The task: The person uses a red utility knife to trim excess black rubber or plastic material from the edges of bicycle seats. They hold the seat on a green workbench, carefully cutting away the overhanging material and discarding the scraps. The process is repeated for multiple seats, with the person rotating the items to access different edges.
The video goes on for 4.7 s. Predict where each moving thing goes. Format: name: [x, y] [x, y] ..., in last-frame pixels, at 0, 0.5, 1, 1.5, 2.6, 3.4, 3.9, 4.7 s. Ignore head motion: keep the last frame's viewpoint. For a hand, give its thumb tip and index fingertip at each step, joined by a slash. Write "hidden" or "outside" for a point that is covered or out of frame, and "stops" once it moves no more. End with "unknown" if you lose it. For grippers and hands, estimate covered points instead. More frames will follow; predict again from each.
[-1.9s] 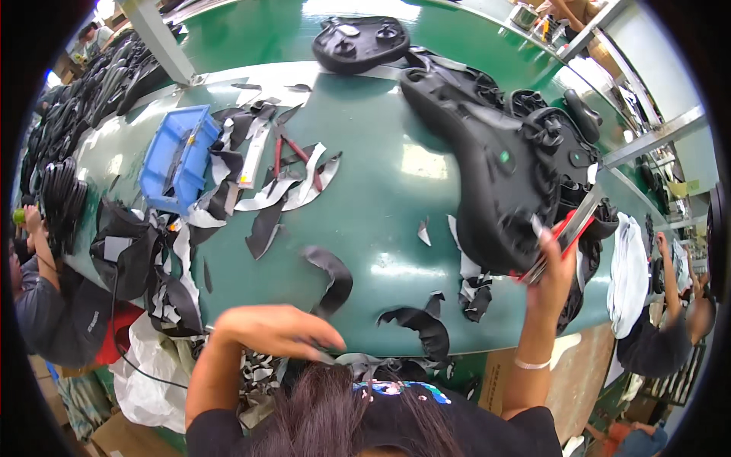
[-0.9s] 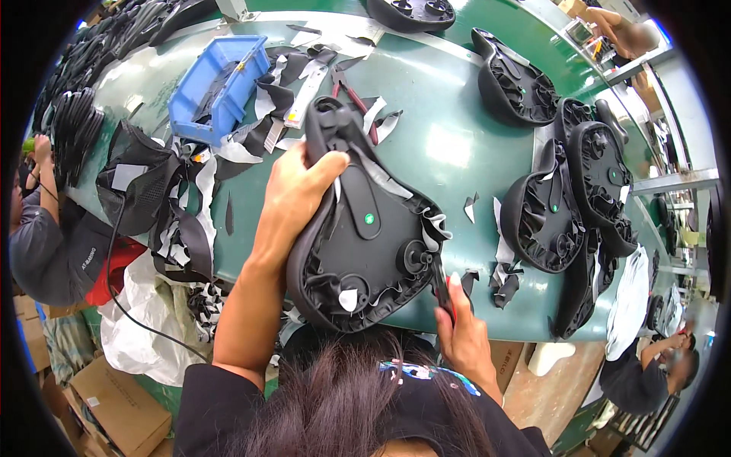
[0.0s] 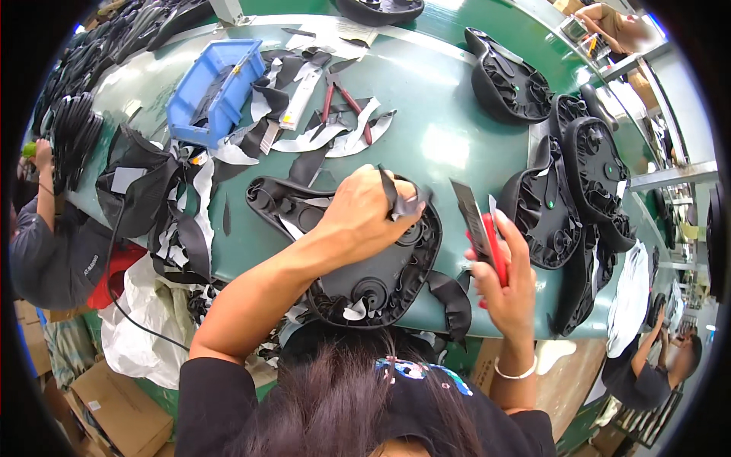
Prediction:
red utility knife: [482, 238] [444, 257] [445, 223] [474, 249] [507, 244] [579, 81] [578, 78] [494, 232]
black bicycle seat with green sticker: [360, 257] [360, 247] [361, 222] [399, 268] [396, 238] outside stops
black bicycle seat: [594, 101] [594, 101] [594, 101] [594, 101] [594, 101] [594, 101] [557, 32] [387, 201]
black and white trim strip: [402, 200] [332, 132] [346, 127] [82, 217] hidden hidden hidden hidden
left hand: [416, 212]/[408, 202] [374, 155]/[371, 160] [330, 106]/[350, 127] [71, 154]/[77, 187] [379, 261]/[344, 207] [457, 141]/[454, 133] [456, 138]/[452, 141] [370, 145]/[369, 137]
right hand: [464, 261]/[487, 211] [450, 285]/[457, 245] [465, 254]/[456, 216] [491, 277]/[479, 239] [469, 273]/[501, 235] [573, 67]/[574, 66] [581, 62]/[586, 70] [486, 255]/[501, 218]

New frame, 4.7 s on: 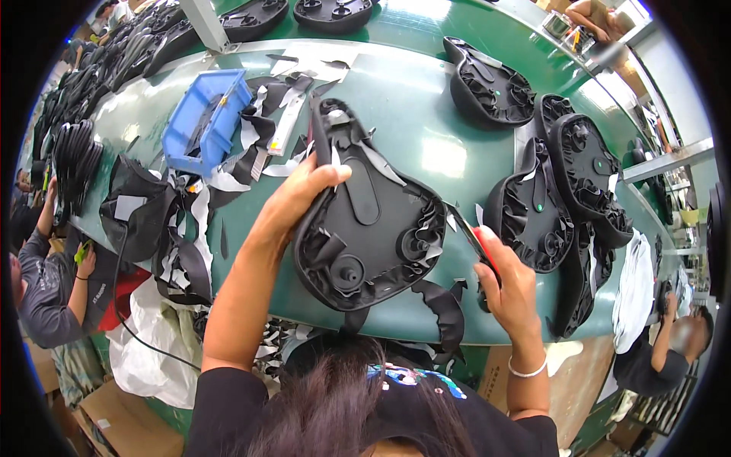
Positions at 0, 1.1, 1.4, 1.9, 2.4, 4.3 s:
red utility knife: [477, 242] [477, 202] [463, 248] [437, 259] [452, 216] [480, 297]
black bicycle seat: [365, 223] [358, 263] [354, 271] [353, 264] [366, 248] [368, 285]
black and white trim strip: hidden [432, 238] [387, 241] [376, 192] [290, 195] [332, 175]
left hand: [347, 170]/[349, 161] [346, 258]/[324, 215] [401, 230]/[374, 238] [365, 193]/[372, 174] [289, 166]/[334, 180] [324, 177]/[308, 159]
right hand: [473, 266]/[483, 228] [449, 233]/[462, 196] [452, 272]/[459, 225] [441, 283]/[448, 242] [476, 239]/[455, 208] [469, 309]/[491, 267]

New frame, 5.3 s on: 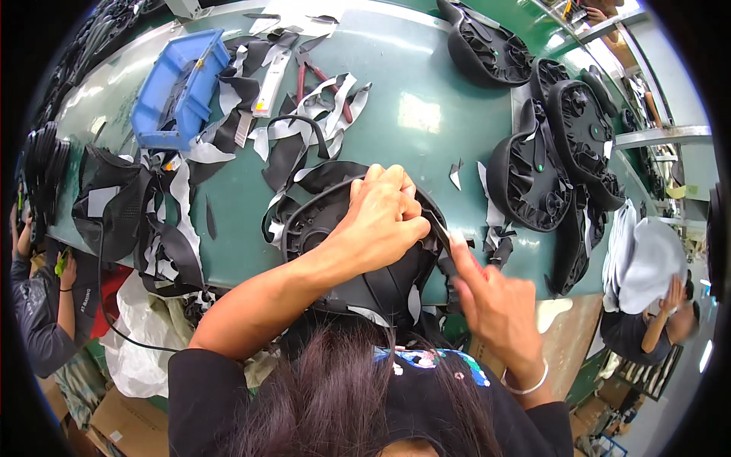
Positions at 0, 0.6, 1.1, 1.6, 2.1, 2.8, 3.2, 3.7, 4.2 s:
red utility knife: [447, 246] [443, 264] [513, 186] [504, 71] [467, 248] [451, 273] [503, 163] [485, 207] [441, 225]
black bicycle seat: [360, 254] [366, 252] [338, 220] outside stops
black bicycle seat with green sticker: [488, 48] [488, 48] [488, 48] [489, 39] [380, 191] [364, 212] [352, 225] [345, 227] [356, 223]
black and white trim strip: hidden hidden hidden hidden hidden [439, 215] [452, 195] [398, 210] [349, 134]
left hand: [420, 228]/[395, 232] [384, 178]/[375, 191] [323, 150]/[308, 168] [414, 102]/[417, 117] [367, 125]/[358, 127] [349, 158]/[340, 143] [306, 189]/[289, 168] [409, 188]/[386, 193] [351, 123]/[364, 119]
right hand: [460, 286]/[455, 238] [447, 303]/[453, 255] [490, 189]/[498, 180] [485, 63]/[488, 64] [446, 272]/[450, 233] [444, 291]/[464, 250] [472, 184]/[492, 144] [467, 231]/[475, 182] [449, 255]/[450, 214]

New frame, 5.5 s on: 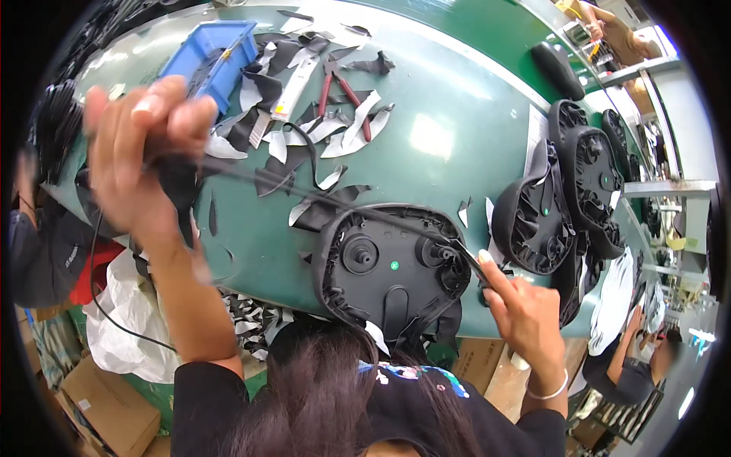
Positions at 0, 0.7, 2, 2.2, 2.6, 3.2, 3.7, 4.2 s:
red utility knife: [477, 268] [463, 322] [340, 211] [421, 122] [523, 53] [444, 214] [467, 222] [449, 290]
black bicycle seat with green sticker: [557, 71] [557, 71] [557, 71] [557, 71] [513, 25] [450, 113] [393, 202] [369, 238]
black and white trim strip: [188, 166] [323, 108] hidden hidden hidden hidden hidden hidden
left hand: [126, 90]/[156, 175] outside/[253, 59] [210, 331]/[201, 304] [281, 282]/[274, 242] [465, 181]/[458, 177] [400, 83]/[426, 112] [406, 136]/[393, 135] [340, 180]/[334, 167]
right hand: [492, 289]/[484, 253] [454, 343]/[474, 306] [326, 239]/[328, 196] [412, 101]/[411, 100] [512, 35]/[523, 40] [467, 208]/[454, 187] [475, 256]/[480, 216] [441, 305]/[469, 268]

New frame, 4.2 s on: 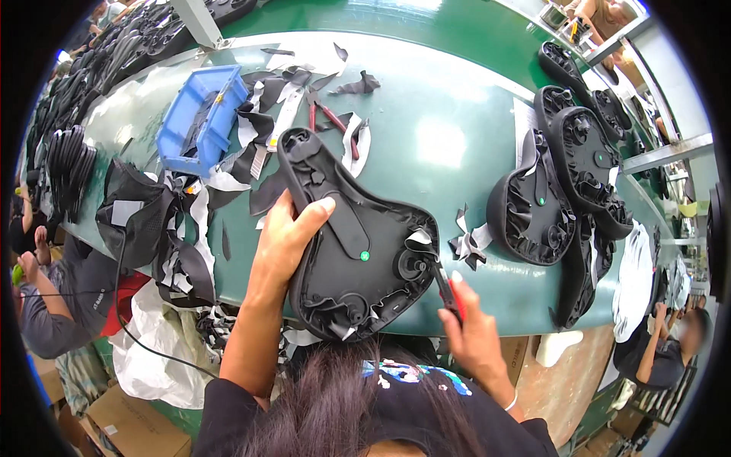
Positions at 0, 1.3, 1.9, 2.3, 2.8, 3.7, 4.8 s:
red utility knife: [449, 292] [440, 280] [466, 258] [482, 275] [476, 244] [465, 230] [471, 316]
black bicycle seat with green sticker: [359, 249] [361, 270] [375, 280] [377, 280] [381, 281] [382, 260] [390, 287]
black and white trim strip: [420, 240] [364, 193] [319, 114] stops
black and white trim strip: hidden hidden hidden hidden [435, 249] [339, 197] [362, 155]
left hand: [329, 201]/[326, 190] [385, 226]/[386, 247] [360, 223]/[343, 213] [360, 223]/[346, 217] [391, 232]/[387, 212] [335, 192]/[357, 192] [330, 157]/[331, 167]
right hand: [445, 308]/[465, 268] [444, 310]/[447, 269] [475, 285]/[454, 250] [457, 303]/[482, 256] [453, 268]/[464, 230] [477, 265]/[463, 231] [472, 329]/[492, 289]

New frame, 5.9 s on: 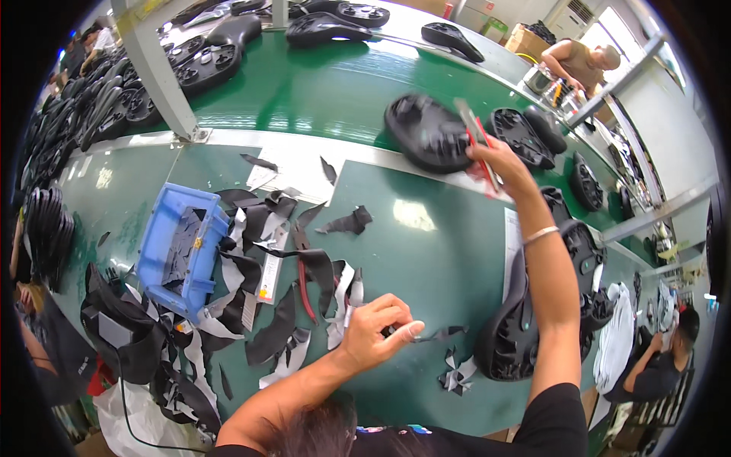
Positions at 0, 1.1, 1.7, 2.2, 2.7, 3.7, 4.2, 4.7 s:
red utility knife: [480, 146] [463, 370] [428, 416] [480, 352] [439, 383] [448, 352] [453, 395] [445, 389]
black bicycle seat with green sticker: [432, 134] [460, 228] stops
black bicycle seat with green sticker: [521, 137] [358, 336] [346, 343] [344, 368] [344, 374] [383, 403] [382, 408] [378, 395]
black and white trim strip: hidden hidden [414, 393] [429, 369] [408, 369] [320, 394] [319, 326] hidden
left hand: [419, 326]/[408, 324] [373, 332]/[366, 303] [345, 343]/[332, 324] [294, 380]/[252, 355] [401, 380]/[379, 384] [305, 417]/[341, 421] [285, 342]/[287, 317] [370, 424]/[333, 382]
right hand: [471, 153]/[471, 150] [447, 394]/[458, 360] [422, 425]/[433, 402] [454, 370]/[469, 334] [442, 395]/[439, 371] [460, 363]/[435, 352] [469, 410]/[460, 388] [446, 407]/[454, 382]

